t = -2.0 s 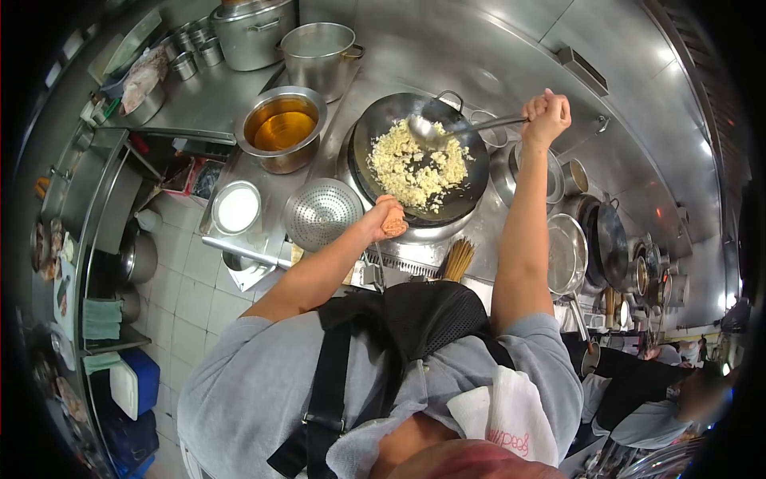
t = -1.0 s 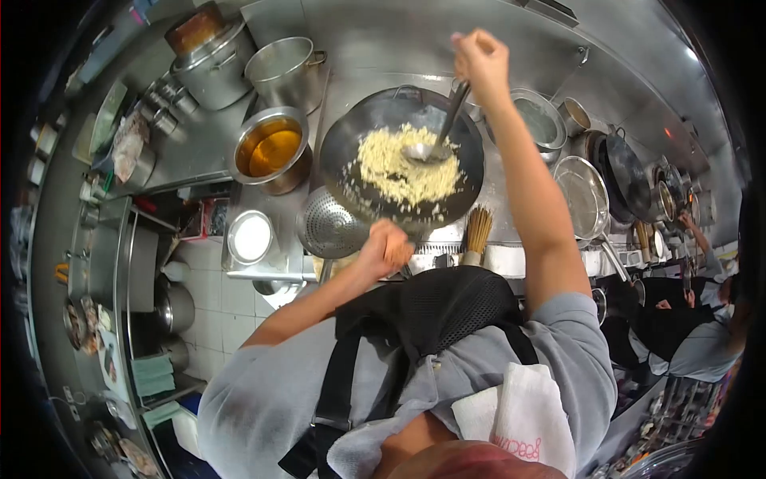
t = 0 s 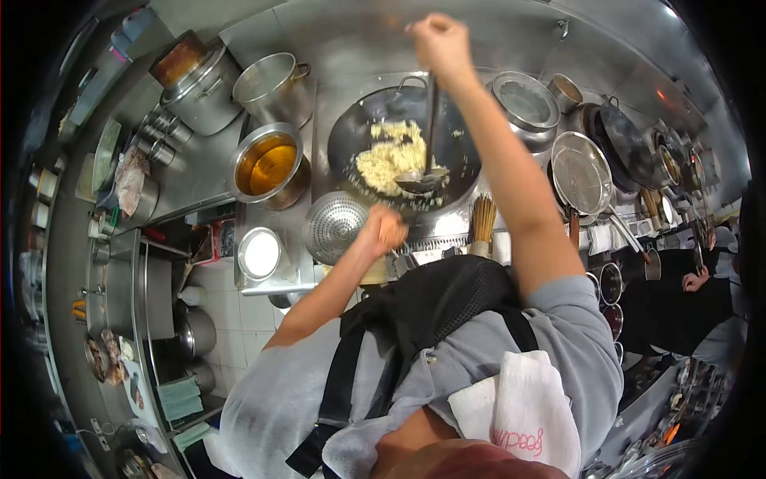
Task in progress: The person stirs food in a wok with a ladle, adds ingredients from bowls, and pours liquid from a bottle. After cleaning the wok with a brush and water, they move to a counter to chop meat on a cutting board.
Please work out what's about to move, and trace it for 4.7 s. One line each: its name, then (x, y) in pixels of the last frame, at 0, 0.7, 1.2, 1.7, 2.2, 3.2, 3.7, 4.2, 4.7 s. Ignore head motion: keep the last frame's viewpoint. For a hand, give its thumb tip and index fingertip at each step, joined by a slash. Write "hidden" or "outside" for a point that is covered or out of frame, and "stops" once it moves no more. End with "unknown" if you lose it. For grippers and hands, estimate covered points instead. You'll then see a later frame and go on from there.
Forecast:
black wok: (403, 148) (402, 168) (403, 163) (405, 153) (402, 155) (401, 169) (400, 140) stops
long steel ladle: (430, 134) (434, 103) (433, 135) (407, 135) (423, 118) (429, 113) (411, 108) (398, 80) (410, 113)
orange cloth: (393, 231) (388, 265) (391, 250) (397, 225) (394, 234) (391, 267) (402, 207) stops
left hand: (390, 209)/(392, 213) (396, 249)/(389, 248) (387, 228)/(390, 232) (395, 207)/(396, 208) (391, 213)/(390, 213) (391, 245)/(393, 242) (401, 187)/(398, 187) stops
right hand: (413, 27)/(417, 35) outside/(427, 10) (403, 15)/(415, 29) (396, 47)/(405, 61) (418, 38)/(425, 51) (457, 24)/(468, 39) (422, 38)/(434, 51) (396, 35)/(410, 47) (401, 52)/(415, 64)

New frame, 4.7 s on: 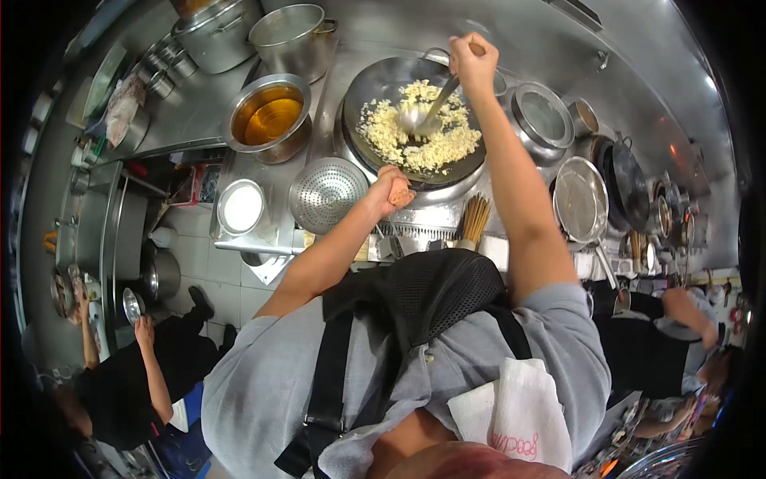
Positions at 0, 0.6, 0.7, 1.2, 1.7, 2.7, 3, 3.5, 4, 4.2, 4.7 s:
black wok: (414, 122) (411, 152) (417, 136) (417, 131) (416, 124) (415, 123) (415, 120) (420, 130) (419, 131) (411, 146) (413, 143)
long steel ladle: (440, 98) (473, 103) (447, 113) (445, 119) (434, 189) (424, 148) (495, 204) (458, 181) (460, 173) (477, 193) (476, 211)
orange cloth: (400, 192) (379, 241) (393, 211) (395, 200) (391, 202) (399, 190) (399, 190) (401, 206) (399, 211) (379, 240) (381, 230)
left hand: (403, 174)/(396, 167) (381, 219)/(379, 219) (395, 186)/(395, 189) (396, 177)/(396, 184) (393, 183)/(389, 180) (403, 172)/(397, 166) (404, 174)/(397, 166) (399, 184)/(398, 186) (399, 190)/(398, 191) (384, 217)/(386, 218) (383, 210)/(386, 215)
right hand: (450, 36)/(461, 51) outside/(512, 4) (470, 1)/(476, 18) (467, 45)/(477, 63) (470, 237)/(461, 223) (444, 203)/(449, 178) (526, 263)/(526, 236) (483, 237)/(484, 211) (478, 229)/(483, 205) (504, 263)/(506, 236) (510, 280)/(508, 254)

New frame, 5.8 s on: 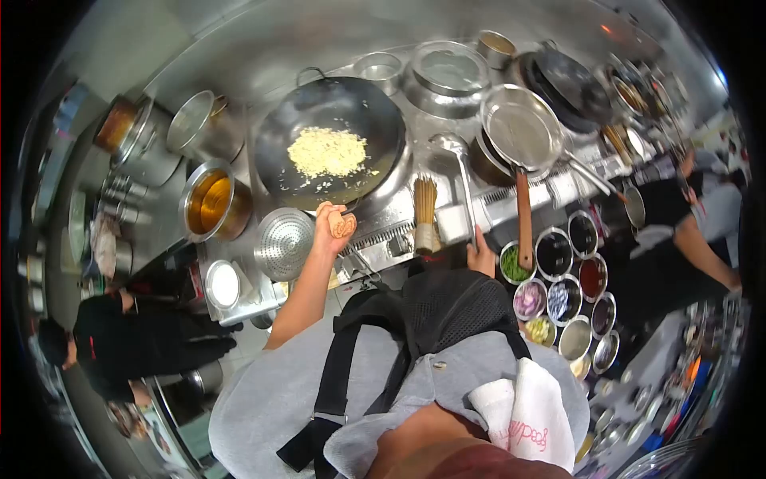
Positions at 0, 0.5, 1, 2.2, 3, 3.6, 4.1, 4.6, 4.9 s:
long steel ladle: (467, 195) (471, 214) stops
orange cloth: (341, 224) (329, 228) (332, 213) (330, 235) (330, 229) (335, 236) (341, 331) (348, 392) (364, 378)
small steel bowl: hidden outside outside (215, 248) (536, 470) outside hidden hidden hidden
dark sauce squeeze bottle: hidden (618, 374) (618, 374) (618, 374) (618, 374) (618, 374) (623, 377) (631, 386) (659, 411)
left hand: (334, 207)/(329, 205) (325, 209)/(334, 210) (334, 199)/(341, 199) (323, 217)/(323, 214) (322, 209)/(326, 211) (328, 207)/(343, 216) unknown
right hand: (471, 248)/(479, 227) (445, 357)/(448, 350) outside (307, 260)/(310, 259) (524, 471)/(522, 471) (499, 472)/(497, 474) (619, 376)/(625, 382) (627, 378)/(633, 380) (666, 405)/(674, 403)

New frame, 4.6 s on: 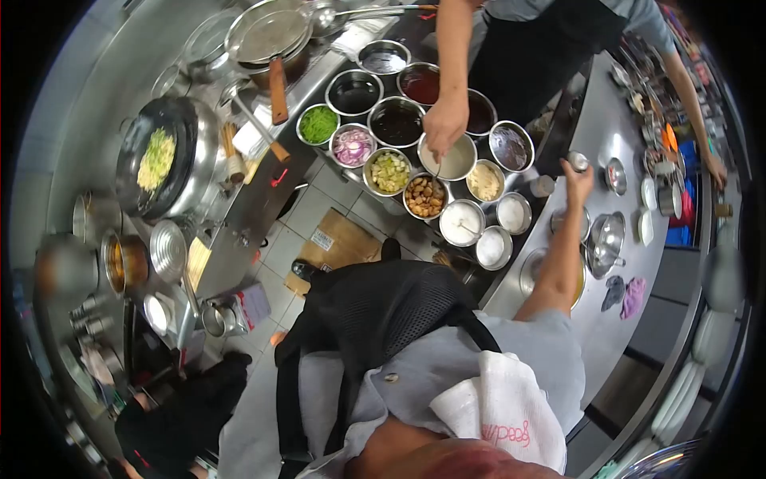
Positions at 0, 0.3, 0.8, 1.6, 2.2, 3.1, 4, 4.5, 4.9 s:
long steel ladle: (255, 122) (255, 122) (255, 122) (255, 122) (255, 122) (255, 122) (228, 115) (161, 152) (163, 171)
orange cloth: (278, 339) (267, 316) (255, 329) hidden hidden (283, 334) (193, 277) (159, 204) (167, 200)
dark sauce squeeze bottle: (576, 165) (614, 153) (250, 169) (168, 145) (318, 139) (551, 167) hidden hidden hidden
left hand: (283, 310)/(288, 314) (270, 303)/(270, 304) (253, 318)/(257, 320) (230, 333)/(238, 335) (272, 306)/(273, 309) (294, 326)/(296, 329) (187, 269)/(191, 265) (146, 197)/(154, 196) (157, 196)/(158, 199)
right hand: (564, 159)/(578, 160) (620, 140)/(638, 135) (239, 156)/(243, 125) (152, 164)/(159, 136) (306, 170)/(311, 101) (541, 168)/(551, 156) (237, 145)/(242, 143) (190, 178)/(192, 169) (192, 161)/(182, 153)

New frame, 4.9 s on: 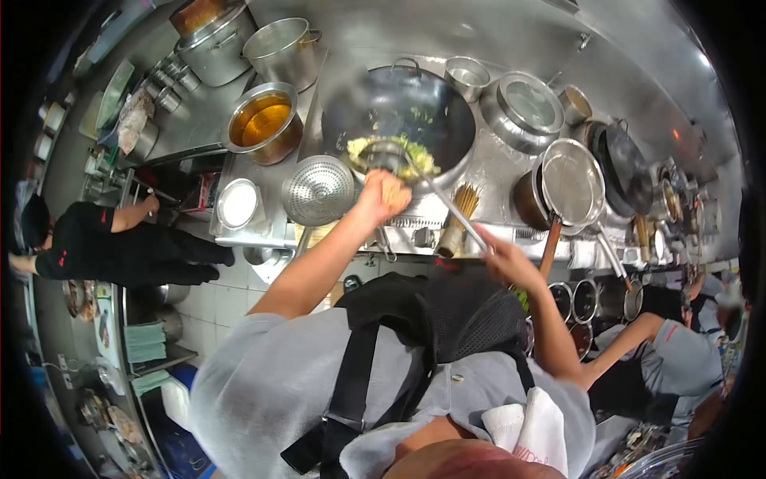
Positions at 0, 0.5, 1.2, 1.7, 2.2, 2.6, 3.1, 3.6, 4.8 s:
black wok: (399, 127) (387, 132) (396, 132) (388, 143) (388, 148) (391, 145) (384, 147) (387, 141) (389, 116)
long steel ladle: (439, 194) (437, 213) (425, 154) (431, 155) (426, 162) (424, 162) (429, 175) (429, 158) (418, 121)
orange cloth: (394, 193) (377, 210) (385, 214) (368, 229) (369, 246) (373, 236) (365, 248) (371, 235) (346, 234)
left hand: (391, 176)/(389, 178) (372, 190)/(373, 191) (380, 194)/(386, 200) (369, 216)/(373, 220) (371, 233)/(373, 235) (366, 210)/(377, 227) (368, 220)/(372, 227) (376, 221)/(378, 222) (343, 217)/(353, 219)
right hand: (481, 254)/(478, 225) (486, 278)/(481, 247) (449, 212)/(448, 184) (457, 226)/(458, 197) (450, 231)/(452, 203) (446, 227)/(449, 199) (455, 241)/(457, 210) (451, 223)/(457, 197) (425, 157)/(433, 139)

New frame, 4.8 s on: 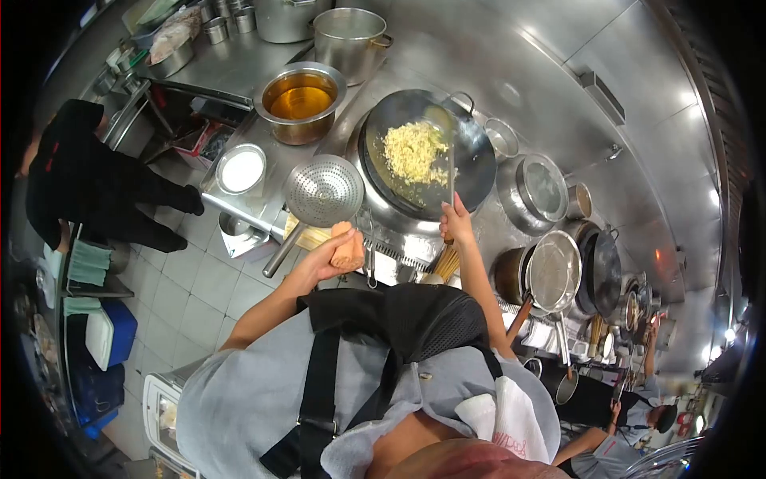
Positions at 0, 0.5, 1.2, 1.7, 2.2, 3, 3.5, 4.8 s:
black wok: (429, 153) (433, 157) (432, 166) (416, 173) (422, 167) (419, 167) (418, 172) (436, 146)
long steel ladle: (451, 170) (466, 230) (446, 233) (459, 277) (456, 256) (442, 210) (446, 208) (570, 251)
orange cloth: (347, 248) (398, 214) (403, 218) (372, 234) (380, 230) (383, 235) (370, 246) (362, 214)
left hand: (351, 231)/(358, 236) (409, 193)/(407, 204) (403, 206)/(403, 212) (382, 213)/(383, 215) (386, 209)/(385, 215) (387, 223)/(383, 225) (375, 237)/(375, 233) (374, 202)/(374, 204)
right hand: (446, 205)/(457, 191) (471, 301)/(481, 277) (453, 284)/(461, 259) (477, 351)/(484, 323) (470, 322)/(476, 293) (446, 273)/(455, 249) (442, 269)/(454, 245) (570, 318)/(573, 291)

